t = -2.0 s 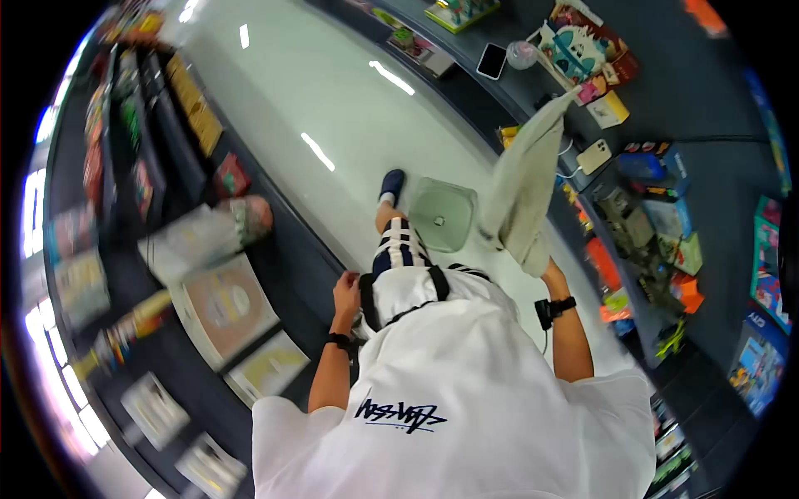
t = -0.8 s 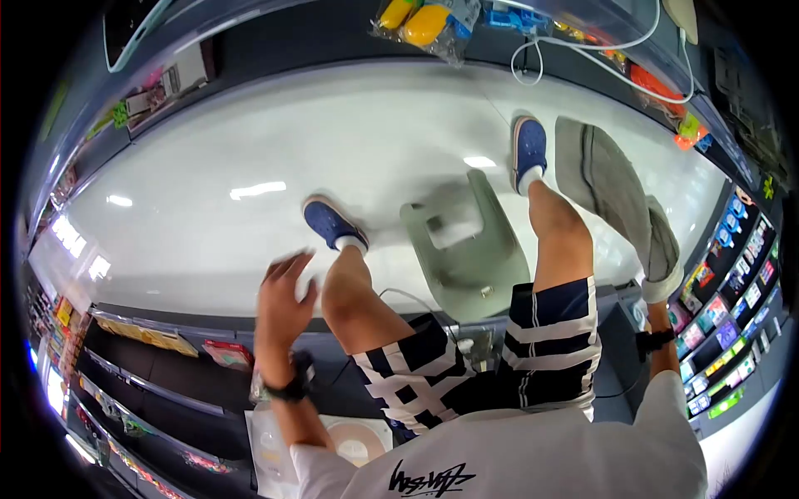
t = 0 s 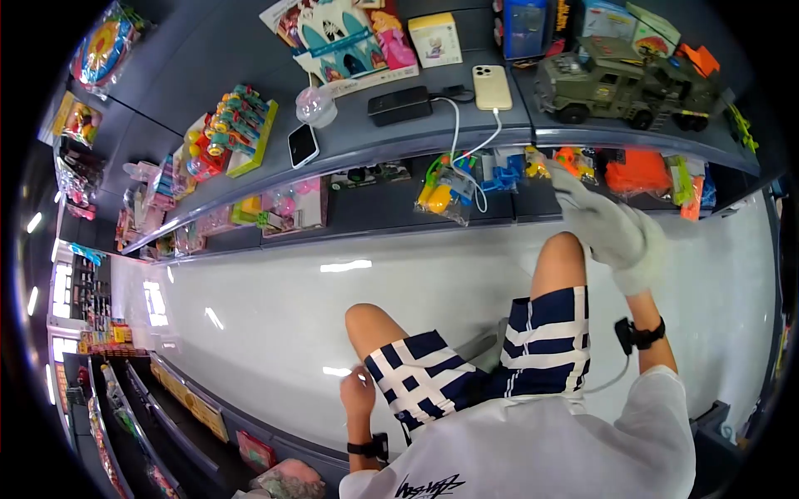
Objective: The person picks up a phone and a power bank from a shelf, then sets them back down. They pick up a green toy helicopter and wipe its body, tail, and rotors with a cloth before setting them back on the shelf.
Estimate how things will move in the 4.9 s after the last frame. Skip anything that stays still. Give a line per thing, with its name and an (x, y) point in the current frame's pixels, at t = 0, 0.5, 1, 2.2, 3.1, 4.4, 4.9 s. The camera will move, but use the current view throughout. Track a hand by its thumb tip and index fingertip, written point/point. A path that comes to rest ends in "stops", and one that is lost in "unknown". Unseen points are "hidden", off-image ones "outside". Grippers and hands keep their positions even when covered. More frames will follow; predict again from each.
grey cloth: (614, 228) (494, 271) (521, 251) (530, 264) (492, 278) stops
cream-colored smartphone: (492, 87) (492, 87) (494, 78) (472, 86) (460, 84) (468, 87) (467, 88)
left hand: (369, 371)/(367, 366) (514, 215)/(520, 199) (510, 94)/(479, 78) (472, 77)/(467, 77) (455, 76)/(462, 72) (460, 78)/(465, 78) (460, 79)/(465, 78)
right hand: (605, 243)/(620, 212) (491, 257)/(487, 253) (516, 268)/(514, 268) (528, 282)/(526, 280) (502, 294)/(497, 291) stops

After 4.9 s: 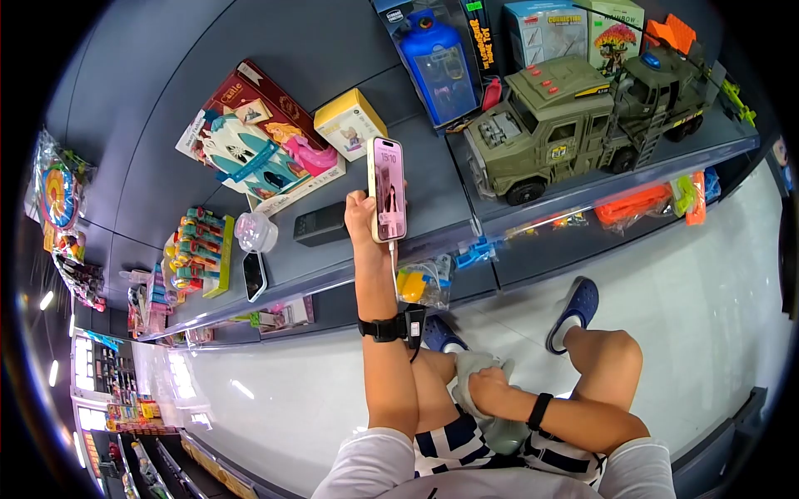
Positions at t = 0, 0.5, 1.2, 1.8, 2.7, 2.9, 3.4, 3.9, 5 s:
cream-colored smartphone: (388, 188) (404, 178) (422, 183) stops
left hand: (366, 194)/(378, 183) (400, 182)/(372, 188) (403, 198)/(380, 179) (344, 225)/(336, 197) (270, 229)/(277, 205) (270, 233)/(278, 206) (266, 237)/(280, 213) (266, 235)/(280, 215) (269, 226)/(286, 211)

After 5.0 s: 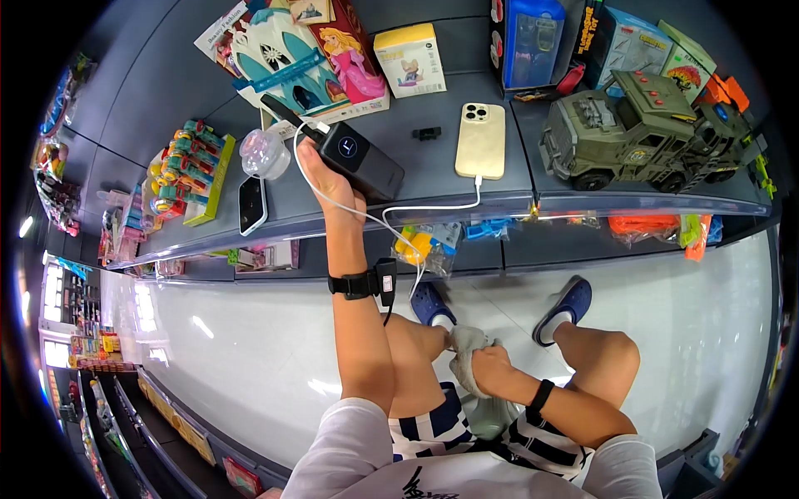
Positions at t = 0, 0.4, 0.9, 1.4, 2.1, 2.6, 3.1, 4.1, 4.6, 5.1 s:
grey cloth: (466, 353) (465, 354) (464, 356) (463, 361) (479, 363) (475, 353) (489, 361) (524, 395) (573, 436) (629, 438)
black power bank: (362, 161) (364, 161) (370, 161) (385, 162) (345, 157) (379, 164) (385, 162) (370, 165) stops
left hand: (298, 143)/(320, 131) (296, 143)/(321, 126) (312, 138)/(324, 127) (352, 129)/(349, 129) (381, 172)/(341, 140) (383, 187)/(379, 132) (385, 183)/(382, 136) (528, 399)/(536, 376) (587, 435)/(598, 424) (566, 378)/(558, 369)
right hand: (477, 371)/(481, 370) (479, 374)/(482, 371) (475, 374)/(477, 373) (474, 375)/(476, 372) (495, 383)/(492, 379) (488, 372)/(486, 369) (503, 377)/(502, 366) (509, 389)/(512, 363) (572, 442)/(581, 421) (637, 451)/(625, 439)

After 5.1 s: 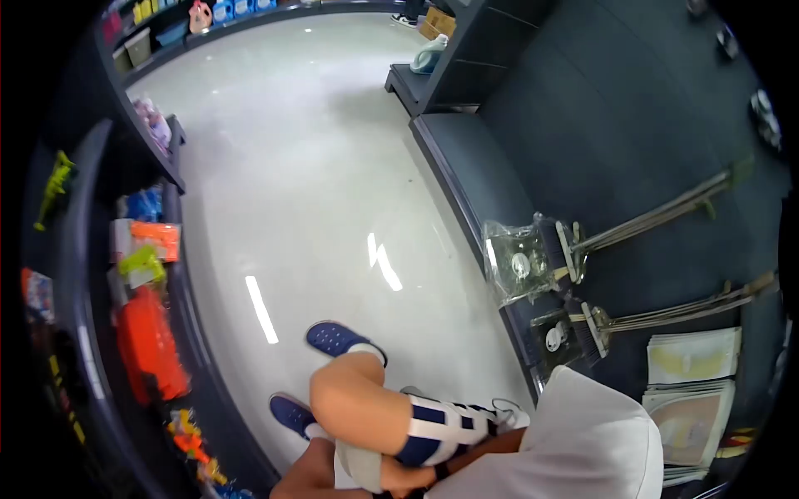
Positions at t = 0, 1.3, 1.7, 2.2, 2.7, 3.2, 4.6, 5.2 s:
grey cloth: (358, 465) (417, 454) (416, 449) (369, 435) (380, 441) (389, 448) (380, 432) (389, 453)
left hand: (336, 422)/(332, 421) (334, 414)/(328, 414) (327, 411)/(325, 412) (342, 428)/(327, 423) (346, 432)/(349, 427) (353, 451)/(324, 451) (354, 432)/(333, 425) (355, 451)/(329, 451)
right hand: (375, 438)/(366, 435) (369, 375)/(372, 376) (362, 369)/(362, 369) (346, 441)/(342, 431) (368, 447)/(352, 441) (355, 454)/(342, 450) (358, 444)/(349, 433) (362, 466)/(360, 464)

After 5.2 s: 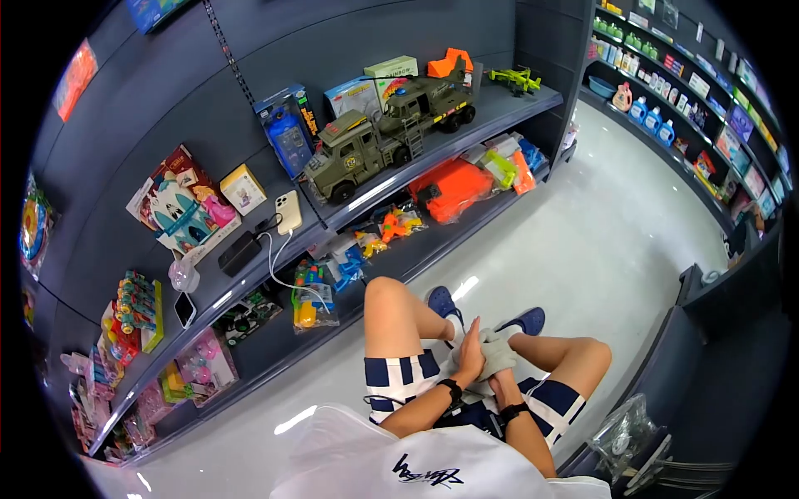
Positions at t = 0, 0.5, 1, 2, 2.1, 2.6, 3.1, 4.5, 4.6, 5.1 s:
grey cloth: (496, 354) (499, 346) (499, 350) (496, 352) (495, 345) (536, 246) (554, 223) (565, 208) (560, 213) (559, 214)
lime green toy helicopter: (516, 80) (516, 80) (516, 80) (516, 80) (516, 80) (516, 80) (516, 80) (511, 80) (510, 81) (498, 78)
left hand: (479, 335)/(478, 314) (482, 328)/(483, 310) (483, 329)/(489, 317) (490, 325)/(494, 314) (482, 316)/(487, 304) (557, 150)/(567, 120) (558, 110)/(552, 88) (520, 86)/(505, 77) stops
right hand: (480, 336)/(479, 335) (481, 324)/(478, 320) (497, 333)/(490, 326) (483, 329)/(484, 331) (487, 323)/(483, 325) (540, 209)/(519, 206) (556, 206)/(541, 199) (576, 202)/(562, 192) (571, 207)/(558, 196) (564, 206)/(556, 195)

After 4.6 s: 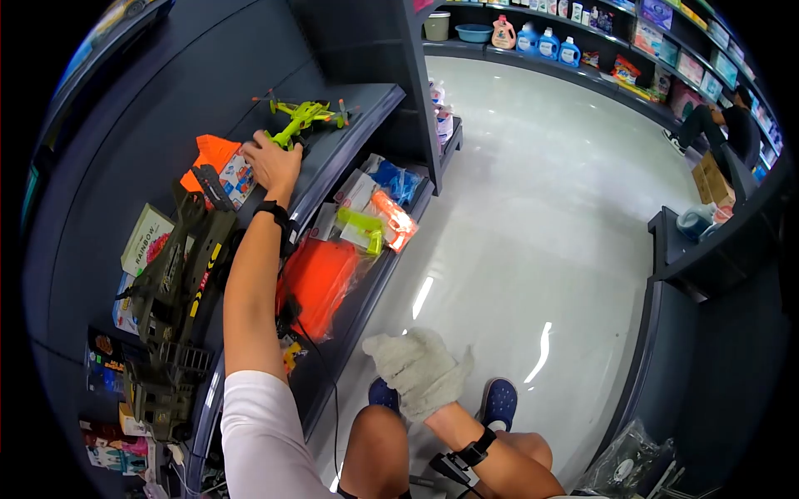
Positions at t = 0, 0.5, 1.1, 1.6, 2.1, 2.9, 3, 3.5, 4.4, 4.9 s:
grey cloth: (421, 369) (418, 373) (458, 387) (517, 391) (466, 408) (469, 394) (461, 389) (454, 356) (487, 354) (499, 365)
lime green toy helicopter: (302, 119) (288, 123) (355, 121) (452, 255) (445, 284) (403, 314) (409, 309) (416, 295) (473, 307) (448, 297)
left hand: (296, 141)/(267, 130) (295, 131)/(274, 127) (229, 372)/(282, 328) (365, 352)/(394, 347) (373, 355)/(399, 357) (386, 346)/(417, 342) (406, 345)/(434, 337) (433, 314)/(439, 313) (423, 308)/(424, 315) (398, 312)/(404, 317)
right hand: (441, 343)/(410, 337) (428, 345)/(406, 338) (426, 384)/(419, 359) (500, 372)/(504, 367) (463, 375)/(455, 359) (448, 358)/(460, 351) (458, 346)/(448, 352) (448, 361)/(444, 364) (459, 335)/(464, 334) (483, 344)/(491, 328)

